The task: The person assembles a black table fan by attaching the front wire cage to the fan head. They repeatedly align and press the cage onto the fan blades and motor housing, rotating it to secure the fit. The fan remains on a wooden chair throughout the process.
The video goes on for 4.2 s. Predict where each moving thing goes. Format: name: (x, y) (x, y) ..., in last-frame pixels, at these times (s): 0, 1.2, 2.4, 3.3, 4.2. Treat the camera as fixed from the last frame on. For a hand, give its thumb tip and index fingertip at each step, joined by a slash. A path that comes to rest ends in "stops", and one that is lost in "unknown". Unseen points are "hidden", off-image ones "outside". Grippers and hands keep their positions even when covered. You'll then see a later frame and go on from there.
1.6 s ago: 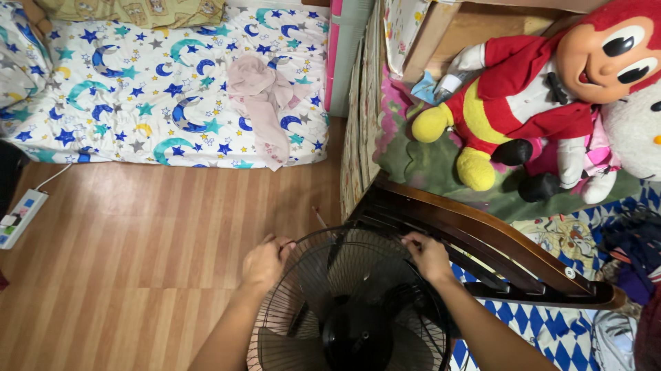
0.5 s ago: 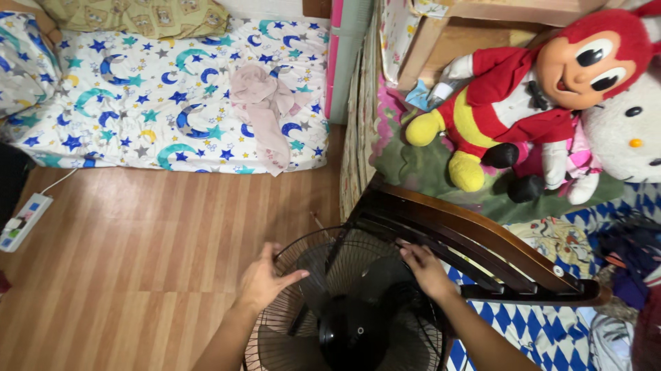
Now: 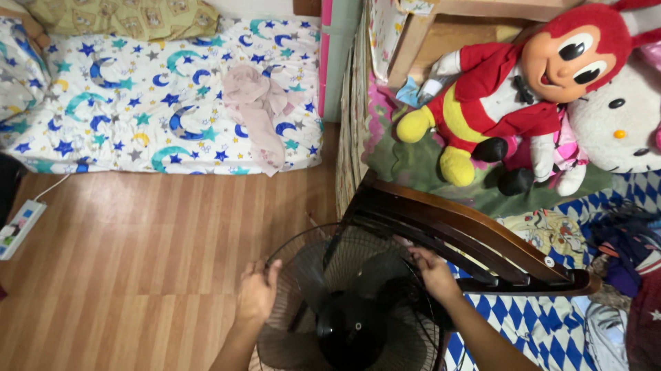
left hand: (280, 264)/(264, 260) (254, 361)/(255, 353) outside/(250, 369) outside outside/(248, 370)
right hand: (417, 257)/(412, 252) (436, 297)/(432, 289) (443, 335)/(442, 318) outside outside

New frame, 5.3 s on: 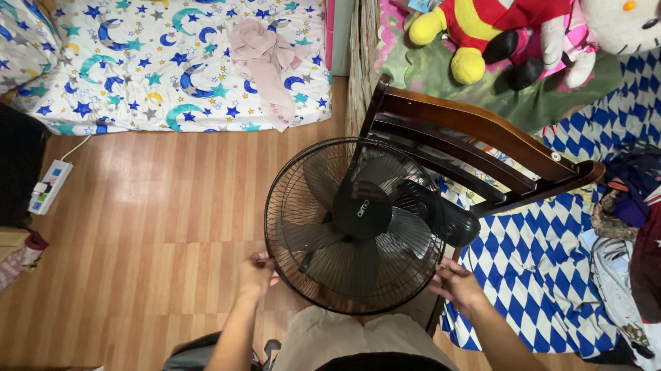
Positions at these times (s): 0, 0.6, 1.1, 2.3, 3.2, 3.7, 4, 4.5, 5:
left hand: (272, 261)/(272, 255) (275, 262)/(273, 252) (276, 264)/(275, 253) (280, 278)/(279, 261) (279, 277)/(274, 264) (272, 258)/(274, 254) (267, 247)/(271, 249) (262, 230)/(263, 227) (265, 213)/(269, 219)
right hand: (440, 269)/(435, 260) (445, 263)/(440, 251) (448, 260)/(443, 261) (455, 237)/(449, 238) (443, 202)/(440, 202) (430, 180)/(430, 184) (430, 178)/(431, 180) (427, 176)/(424, 173) (422, 166)/(425, 170)

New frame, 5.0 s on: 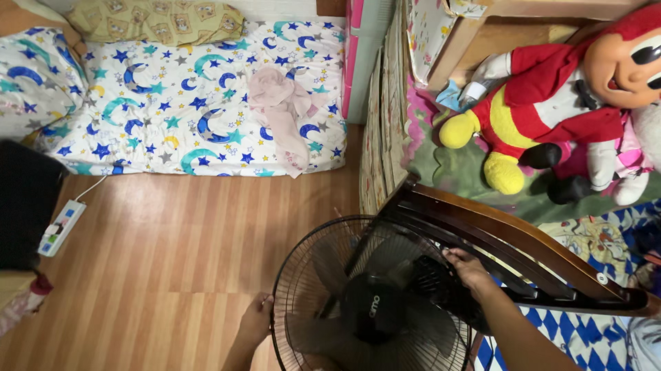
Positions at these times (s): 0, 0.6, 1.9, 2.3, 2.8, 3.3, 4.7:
black table fan with wire cage: (373, 307) (379, 311) (377, 295) (379, 295) (386, 301) (406, 322) (410, 311)
left hand: (273, 297)/(277, 301) (282, 271)/(281, 275) (306, 230)/(306, 231) (309, 231)/(312, 229) (334, 222)/(332, 225) (372, 233)/(371, 238) (380, 221)/(373, 221)
right hand: (444, 251)/(447, 253) (444, 247)/(441, 251) (425, 230)/(425, 232) (429, 230)/(427, 235) (448, 246)/(451, 247) (486, 286)/(481, 286) (475, 248)/(464, 255)

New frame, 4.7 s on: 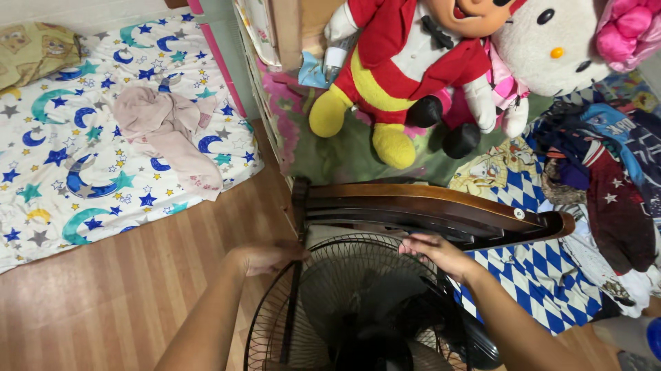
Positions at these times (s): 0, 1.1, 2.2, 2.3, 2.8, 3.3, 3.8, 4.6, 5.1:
black table fan with wire cage: (367, 336) (364, 332) (361, 338) (361, 338) (364, 344) (361, 346) (362, 352) (363, 359) (358, 355)
left hand: (306, 254)/(302, 248) (303, 254)/(303, 254) (301, 256)/(301, 252) (312, 263)/(302, 253) (312, 273)/(303, 256) (312, 276)/(298, 260) (288, 326)/(260, 305) outside outside
right hand: (408, 243)/(402, 250) (388, 240)/(388, 240) (396, 249)/(391, 244) (394, 256)/(391, 246) (398, 251)/(393, 250) (408, 267)/(401, 255) (406, 280)/(409, 261) stops

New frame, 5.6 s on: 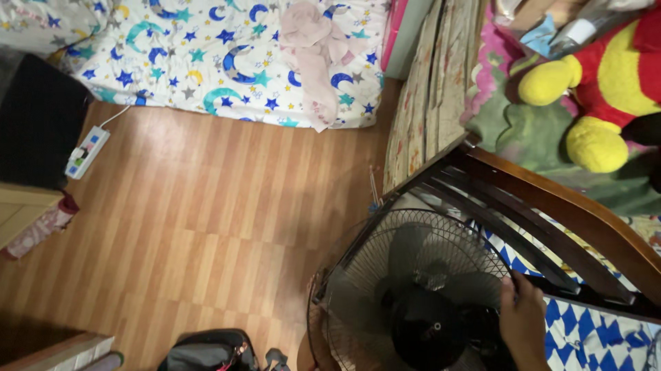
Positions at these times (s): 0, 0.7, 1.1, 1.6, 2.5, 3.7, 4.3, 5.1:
black table fan with wire cage: (423, 319) (423, 293) (423, 318) (422, 318) (420, 316) (423, 308) (427, 318) (426, 316)
left hand: (323, 330)/(315, 325) (315, 284)/(315, 278) (308, 309)/(309, 312) (310, 341)/(310, 329) (317, 362)/(314, 359) outside/(322, 367) outside outside
right hand: (506, 280)/(517, 273) (513, 294)/(523, 303) (513, 315)/(529, 321) (510, 316)/(523, 322) (502, 316)/(519, 320) (500, 315)/(522, 325) (514, 342)/(538, 345) (509, 337)/(532, 346)

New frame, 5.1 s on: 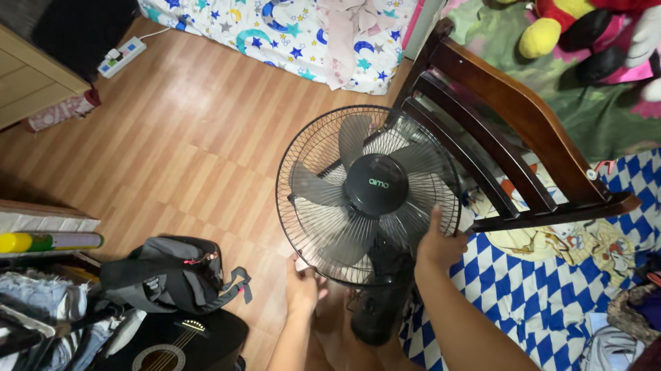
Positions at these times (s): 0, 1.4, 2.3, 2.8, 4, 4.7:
black table fan with wire cage: (374, 189) (371, 186) (370, 188) (367, 189) (356, 191) (358, 199)
left hand: (315, 269)/(300, 256) (358, 284)/(334, 279) (353, 289)/(344, 288) (379, 289)/(362, 288) (357, 287)/(338, 282) (266, 229)/(260, 221)
right hand: (434, 205)/(455, 231) (430, 205)/(458, 236) (431, 210)/(459, 240) (430, 212)/(461, 243) (450, 210)/(449, 207) (467, 186)/(456, 189)

